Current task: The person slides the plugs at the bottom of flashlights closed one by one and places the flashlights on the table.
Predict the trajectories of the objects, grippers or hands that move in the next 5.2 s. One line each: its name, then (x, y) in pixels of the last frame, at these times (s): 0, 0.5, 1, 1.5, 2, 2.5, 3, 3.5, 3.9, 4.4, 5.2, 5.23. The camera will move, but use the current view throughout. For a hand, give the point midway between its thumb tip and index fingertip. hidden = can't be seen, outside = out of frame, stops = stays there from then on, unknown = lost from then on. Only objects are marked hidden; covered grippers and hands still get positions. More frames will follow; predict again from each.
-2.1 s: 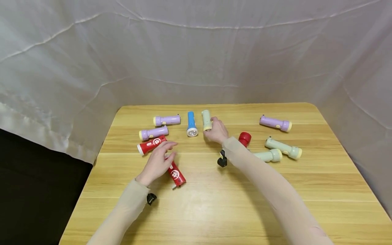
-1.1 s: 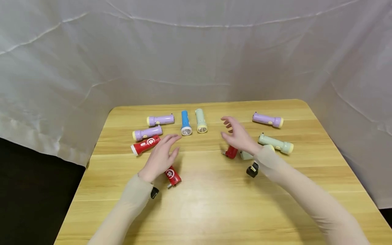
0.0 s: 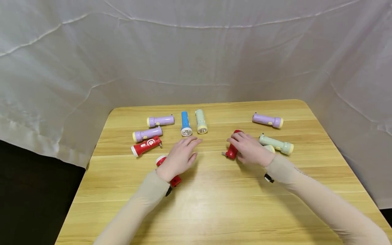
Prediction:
plain dark red flashlight: (233, 147) (234, 146) (234, 146) (231, 147) (228, 152) (224, 153) (224, 150) (226, 149) stops
left hand: (200, 146) (203, 147) (202, 148) (202, 149) (201, 149) (199, 147) (198, 144) (200, 142) (204, 141) (208, 140) (212, 139) (212, 139)
right hand: (233, 148) (234, 149) (234, 150) (229, 152) (226, 154) (221, 153) (222, 150) stops

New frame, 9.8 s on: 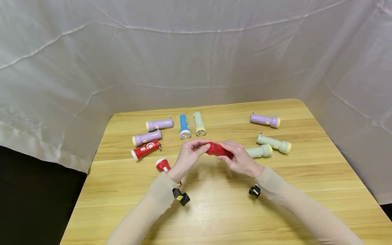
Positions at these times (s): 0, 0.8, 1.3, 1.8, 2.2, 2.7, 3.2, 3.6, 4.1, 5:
plain dark red flashlight: (220, 150) (220, 151) (219, 150) (219, 148) (219, 150) (219, 151) (218, 152) (215, 150) (217, 140) (214, 122)
left hand: (211, 144) (211, 143) (210, 141) (210, 139) (211, 141) (210, 142) (208, 141) (201, 140) (191, 142) (184, 147)
right hand: (217, 152) (216, 153) (216, 152) (215, 150) (216, 152) (215, 152) (213, 154) (213, 153) (216, 139) (215, 121)

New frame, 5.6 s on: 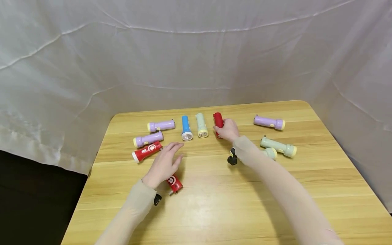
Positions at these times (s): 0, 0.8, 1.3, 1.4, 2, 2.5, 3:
right hand: (218, 126) (218, 127) (218, 127) (218, 127) (217, 128) (219, 124) (226, 121)

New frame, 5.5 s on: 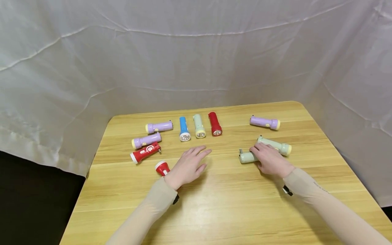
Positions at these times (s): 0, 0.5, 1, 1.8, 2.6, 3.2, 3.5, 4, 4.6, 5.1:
pale green flashlight: (255, 157) (255, 156) (253, 158) (246, 155) (243, 152) (240, 154) (238, 155) (237, 155) (235, 156) (233, 155)
left hand: (210, 157) (210, 158) (212, 160) (212, 156) (215, 148) (217, 145) (218, 146) (220, 148) stops
right hand: (254, 156) (256, 157) (254, 159) (245, 155) (238, 153) (235, 155) (234, 157) (235, 154) (232, 157) (230, 156)

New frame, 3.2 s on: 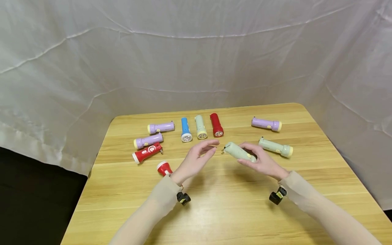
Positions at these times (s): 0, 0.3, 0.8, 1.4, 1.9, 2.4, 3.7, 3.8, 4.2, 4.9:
pale green flashlight: (241, 154) (240, 156) (238, 156) (236, 157) (235, 156) (234, 157) (232, 158) stops
left hand: (218, 145) (220, 147) (221, 149) (224, 150) (222, 150) (223, 152) stops
right hand: (237, 156) (236, 158) (236, 155) (234, 158) (231, 157) (231, 158) (229, 158) stops

